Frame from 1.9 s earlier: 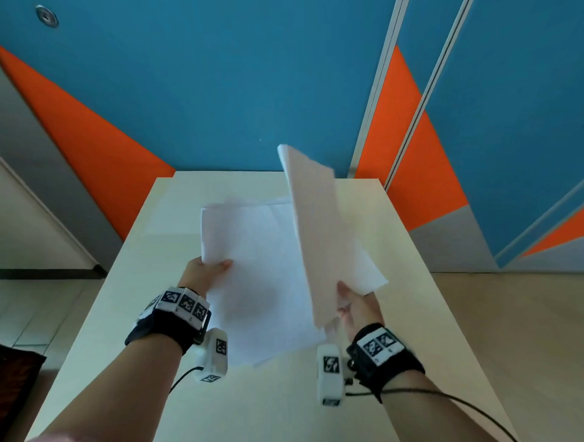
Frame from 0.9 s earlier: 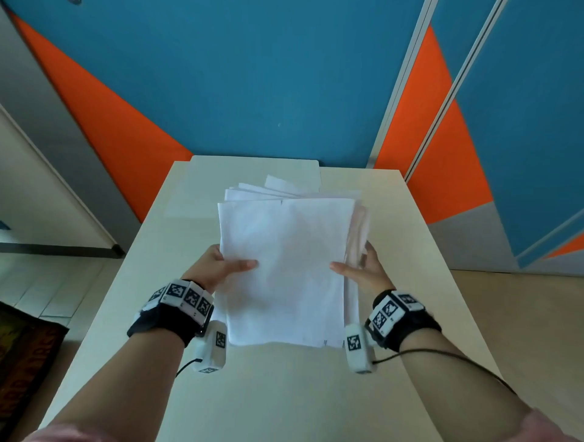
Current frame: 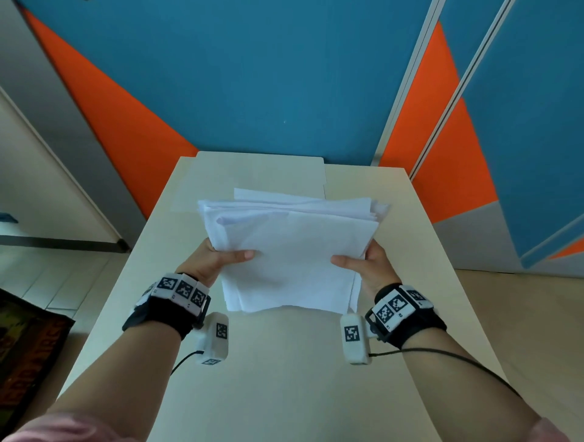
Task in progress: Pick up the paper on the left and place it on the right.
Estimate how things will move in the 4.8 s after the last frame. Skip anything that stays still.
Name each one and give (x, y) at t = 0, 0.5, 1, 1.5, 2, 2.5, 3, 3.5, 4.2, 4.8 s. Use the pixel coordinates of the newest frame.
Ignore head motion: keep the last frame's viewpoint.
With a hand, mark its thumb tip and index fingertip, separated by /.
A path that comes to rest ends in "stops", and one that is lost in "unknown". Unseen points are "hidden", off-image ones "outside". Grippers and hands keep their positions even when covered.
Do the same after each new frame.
stack of white paper sheets: (292, 255) (298, 254) (303, 254) (305, 253) (305, 253) (308, 264) (303, 266) (299, 251) (312, 261) (299, 270)
left hand: (258, 261)/(259, 231) (267, 271)/(269, 247) (254, 216)/(239, 187) (261, 190)/(254, 184) (254, 189)/(242, 187) (238, 183)/(239, 187) (268, 262)/(267, 233) (263, 250)/(260, 241) (217, 261)/(222, 229) (254, 257)/(243, 234)
right hand: (328, 263)/(337, 238) (334, 271)/(338, 254) (343, 257)/(355, 228) (339, 257)/(347, 235) (370, 191)/(370, 205) (355, 241)/(374, 209) (337, 275)/(344, 254) (336, 275)/(340, 263) (365, 249)/(375, 233) (348, 261)/(363, 239)

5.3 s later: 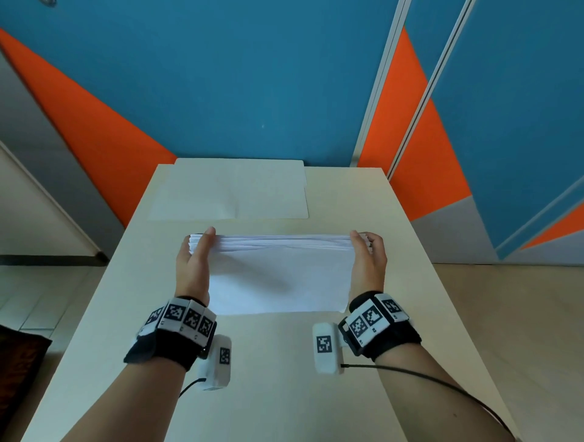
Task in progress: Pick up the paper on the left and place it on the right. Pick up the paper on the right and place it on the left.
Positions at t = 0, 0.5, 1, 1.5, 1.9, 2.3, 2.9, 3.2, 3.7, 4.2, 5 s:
stack of white paper sheets: (280, 273) (281, 275) (276, 278) (278, 251) (271, 259) (285, 261) (290, 262) (287, 269) (293, 275) (293, 270) (287, 244)
left hand: (209, 224)/(199, 227) (217, 223)/(220, 231) (183, 216)/(189, 250) (206, 226)/(204, 210) (234, 235)/(226, 223) (247, 248)/(235, 220) (247, 259)/(244, 244) (251, 253)/(239, 228) (234, 212)/(226, 223) (243, 219)/(229, 227) (259, 256)/(250, 240)
right hand: (353, 230)/(355, 236) (336, 240)/(351, 233) (328, 270)/(338, 243) (324, 246)/(315, 229) (339, 234)/(342, 211) (321, 253)/(326, 234) (325, 265)/(332, 248) (324, 270)/(331, 247) (353, 226)/(356, 239) (322, 260)/(344, 235) (332, 235)/(329, 234)

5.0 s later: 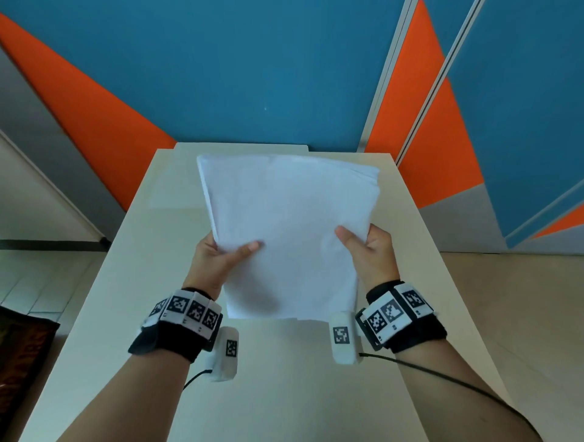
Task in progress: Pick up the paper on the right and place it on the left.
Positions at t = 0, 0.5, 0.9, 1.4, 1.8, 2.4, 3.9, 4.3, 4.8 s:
stack of white paper sheets: (290, 237) (290, 215) (290, 250) (294, 248) (294, 243) (264, 223) (301, 226) (322, 278) (303, 279)
white file folder: (187, 175) (187, 175) (187, 175) (187, 175) (187, 175) (187, 175) (225, 205) (230, 278) (215, 296)
left hand: (260, 249)/(250, 231) (260, 263)/(256, 260) (234, 213)/(236, 208) (235, 192)/(236, 210) (263, 253)/(258, 253) (233, 223)/(230, 228) (162, 239)/(152, 233) (143, 325)/(139, 324) (135, 355)/(127, 348)
right hand: (338, 228)/(335, 226) (326, 231)/(336, 229) (322, 240)/(340, 215) (360, 200)/(363, 205) (324, 257)/(332, 253) (303, 235)/(300, 230) (333, 244)/(326, 244) (361, 298)/(358, 297) (338, 287)/(338, 288)

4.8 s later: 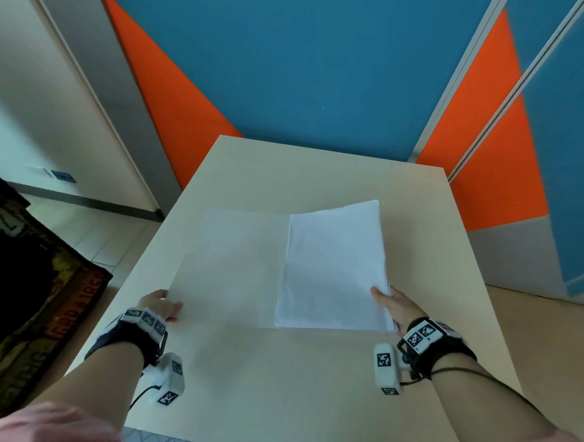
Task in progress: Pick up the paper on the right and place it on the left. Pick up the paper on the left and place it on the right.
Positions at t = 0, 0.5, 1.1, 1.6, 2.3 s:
white file folder: (251, 270) (251, 268) (267, 242) (335, 270) (333, 272)
left hand: (177, 306)/(170, 299) (175, 300)/(171, 294) (247, 267)/(260, 262) (303, 312)/(305, 285) (303, 312)/(305, 286)
right hand: (368, 284)/(367, 287) (366, 291)/(366, 291) (370, 294)/(372, 273) (375, 289)/(370, 298) (367, 317)/(379, 312)

